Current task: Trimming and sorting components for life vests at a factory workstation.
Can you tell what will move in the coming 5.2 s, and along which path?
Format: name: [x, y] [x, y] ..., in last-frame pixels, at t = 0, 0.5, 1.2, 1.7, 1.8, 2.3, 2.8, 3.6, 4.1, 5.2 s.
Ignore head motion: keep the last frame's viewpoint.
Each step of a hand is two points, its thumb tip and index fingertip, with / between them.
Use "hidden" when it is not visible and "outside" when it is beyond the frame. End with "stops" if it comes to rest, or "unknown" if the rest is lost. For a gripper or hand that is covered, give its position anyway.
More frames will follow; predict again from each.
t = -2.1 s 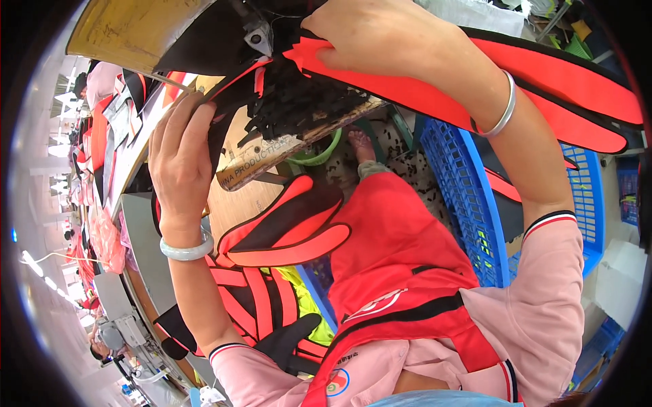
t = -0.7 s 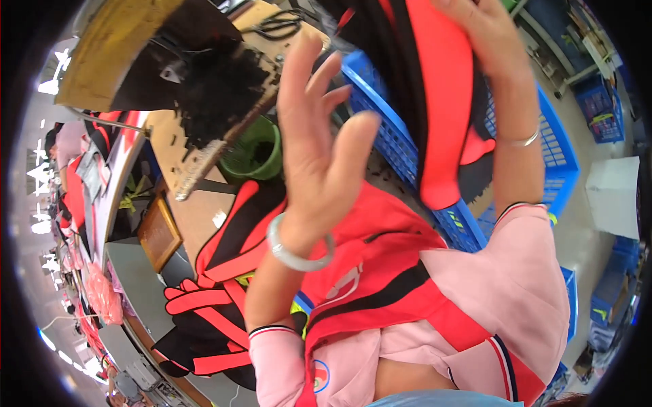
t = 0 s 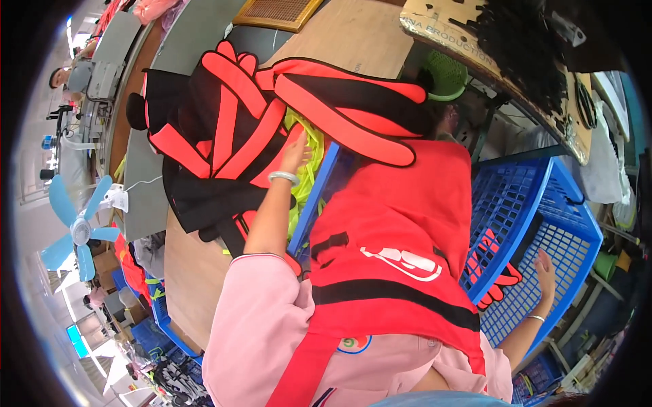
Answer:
linked red and black straps: [344, 107] [319, 131] [268, 123] [343, 176] [357, 183] [399, 199] [435, 180] [543, 104] [542, 90] [468, 202]
left hand: [305, 135]/[304, 145] [288, 125]/[290, 118] [230, 147]/[243, 129] [320, 163]/[337, 155] [329, 162]/[347, 151] [350, 220]/[351, 203] [338, 187]/[356, 163] [549, 53]/[542, 50] [550, 33]/[546, 33] [412, 182]/[408, 180]
right hand: [537, 262]/[541, 249] [501, 202]/[501, 186] [343, 122]/[347, 107] [406, 198]/[406, 182] [428, 208]/[428, 194] [433, 224]/[428, 196] [489, 157]/[494, 142] [575, 92]/[572, 86] [577, 70]/[571, 65] [557, 238]/[559, 225]

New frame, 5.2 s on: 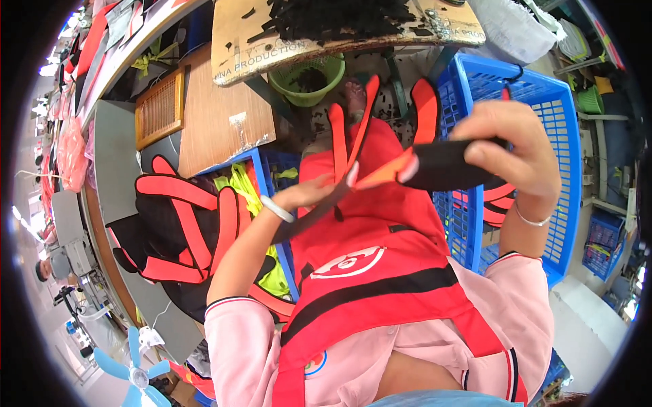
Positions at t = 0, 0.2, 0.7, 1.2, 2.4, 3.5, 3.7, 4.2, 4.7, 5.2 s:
linked red and black straps: [377, 175] [379, 207] [365, 206] [389, 76] [389, 46] [406, 98] [415, 110] [416, 155] [406, 134] [386, 91]
left hand: [337, 185]/[338, 182] [332, 190]/[333, 184] [324, 198]/[325, 176] [312, 7]/[315, 11] [262, 49]/[261, 50] [377, 104]/[404, 96] [386, 112]/[406, 110] [373, 132]/[382, 127] [391, 119]/[374, 97] [357, 87]/[324, 40]
right hand: [465, 157]/[459, 140] [461, 215]/[458, 203] [354, 185]/[345, 160] [394, 8]/[402, 5] outside [435, 21]/[436, 13] [459, 51]/[460, 40] [423, 150]/[421, 127] [435, 91]/[446, 72] [399, 59]/[407, 40]

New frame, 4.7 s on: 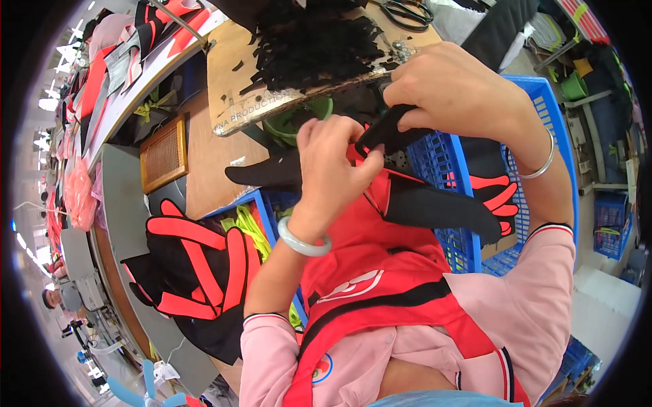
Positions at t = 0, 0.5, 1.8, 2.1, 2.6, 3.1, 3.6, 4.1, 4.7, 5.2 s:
linked red and black straps: [387, 163] [366, 127] [318, 60] [313, 55] [332, 85] [356, 195] [395, 182] [389, 155] [411, 180] [419, 156]
left hand: [374, 151]/[356, 134] [342, 125]/[308, 88] [289, 30]/[288, 28] [284, 28]/[284, 25] [259, 51]/[253, 44] [326, 188]/[303, 181] [351, 195]/[341, 176] [308, 163]/[296, 142] [359, 202]/[376, 152] [355, 162]/[365, 141]
right hand: [407, 121]/[414, 102] [371, 98]/[377, 78] [348, 23]/[355, 4] [344, 18]/outside [372, 40]/[375, 33] [341, 155]/[317, 156] [423, 151]/[387, 147] [423, 135]/[395, 118] [417, 141]/[380, 127] [449, 127]/[424, 110]

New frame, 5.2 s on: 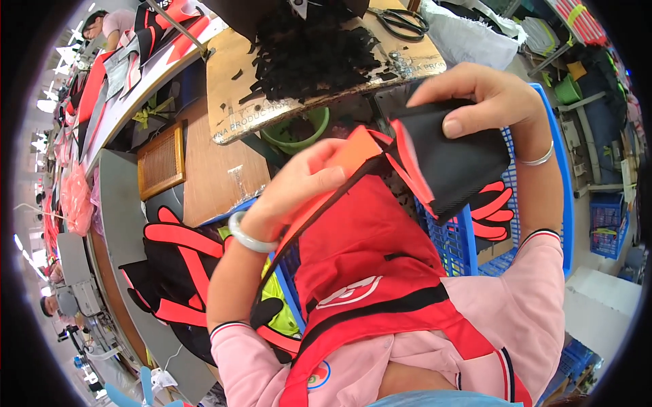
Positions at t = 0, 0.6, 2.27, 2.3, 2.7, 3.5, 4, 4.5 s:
linked red and black straps: [413, 163] [369, 113] [408, 201] [416, 199] [381, 207] [338, 207] [359, 144] [348, 92]
left hand: [352, 170]/[360, 150] [311, 139]/[281, 99] [358, 204]/[365, 218] [360, 201]/[370, 216] [340, 174]/[363, 193] [321, 207]/[340, 194] [297, 162]/[293, 148] [291, 85]/[283, 75]
right hand: [441, 135]/[417, 119] [402, 96]/[401, 79] [455, 173]/[450, 159] [451, 185]/[445, 170] [429, 230]/[418, 217] [369, 195]/[363, 188] [390, 123]/[372, 93] [383, 71]/[373, 47]

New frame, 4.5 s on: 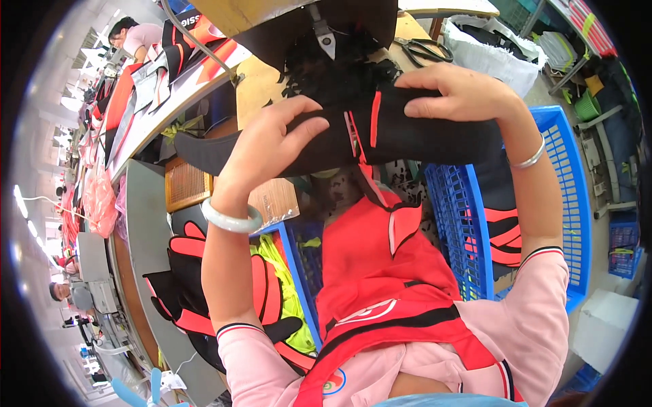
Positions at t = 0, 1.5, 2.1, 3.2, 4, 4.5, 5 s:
linked red and black straps: [377, 132] [365, 228] [324, 329] [389, 111] [407, 64] [451, 124] [538, 231]
pair of red and black straps: hidden hidden hidden [303, 132] [283, 102] [382, 223] [326, 210]
left hand: [323, 124]/[315, 112] [269, 193]/[265, 168] [258, 256]/[242, 210] [312, 104]/[307, 96] [289, 72]/[291, 73] [371, 210]/[375, 198] [304, 196]/[310, 183]
right hand: [411, 112]/[402, 84] [420, 200]/[405, 182] [411, 296]/[397, 275] [416, 92]/[413, 70] [405, 47]/[410, 44] [455, 89]/[435, 74] [523, 145]/[511, 121]

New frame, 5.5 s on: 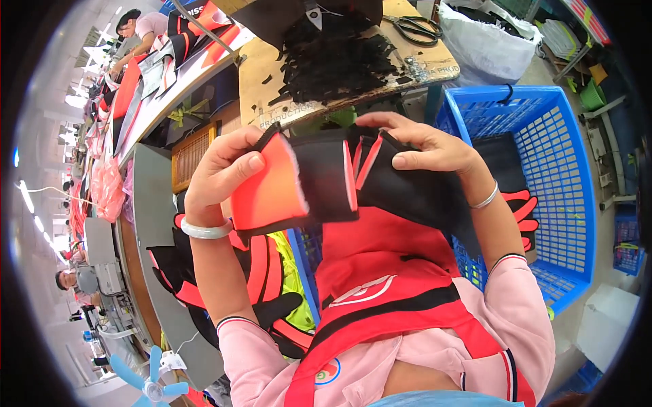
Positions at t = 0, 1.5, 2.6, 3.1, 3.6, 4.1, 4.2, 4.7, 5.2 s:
linked red and black straps: [407, 183] [423, 86] [502, 153] [502, 176] stops
pair of red and black straps: [285, 183] [281, 100] [269, 114] [289, 107] [287, 93] [288, 89] [287, 88] [284, 104] [347, 171]
left hand: [261, 161]/[273, 154] [281, 82]/[279, 68] [256, 99]/[252, 92] [286, 95]/[281, 80] [286, 82]/[281, 68] [285, 77]/[280, 67] [284, 75]/[279, 65] [276, 89]/[271, 80] [336, 167]/[311, 139]
right hand: [398, 170]/[372, 153] [396, 60]/[391, 41] [494, 134]/[487, 121] [386, 58]/[381, 56] [336, 47]/[338, 52] [332, 35]/[330, 42] [332, 33]/[330, 39] [377, 52]/[376, 41] [349, 187]/[341, 155]

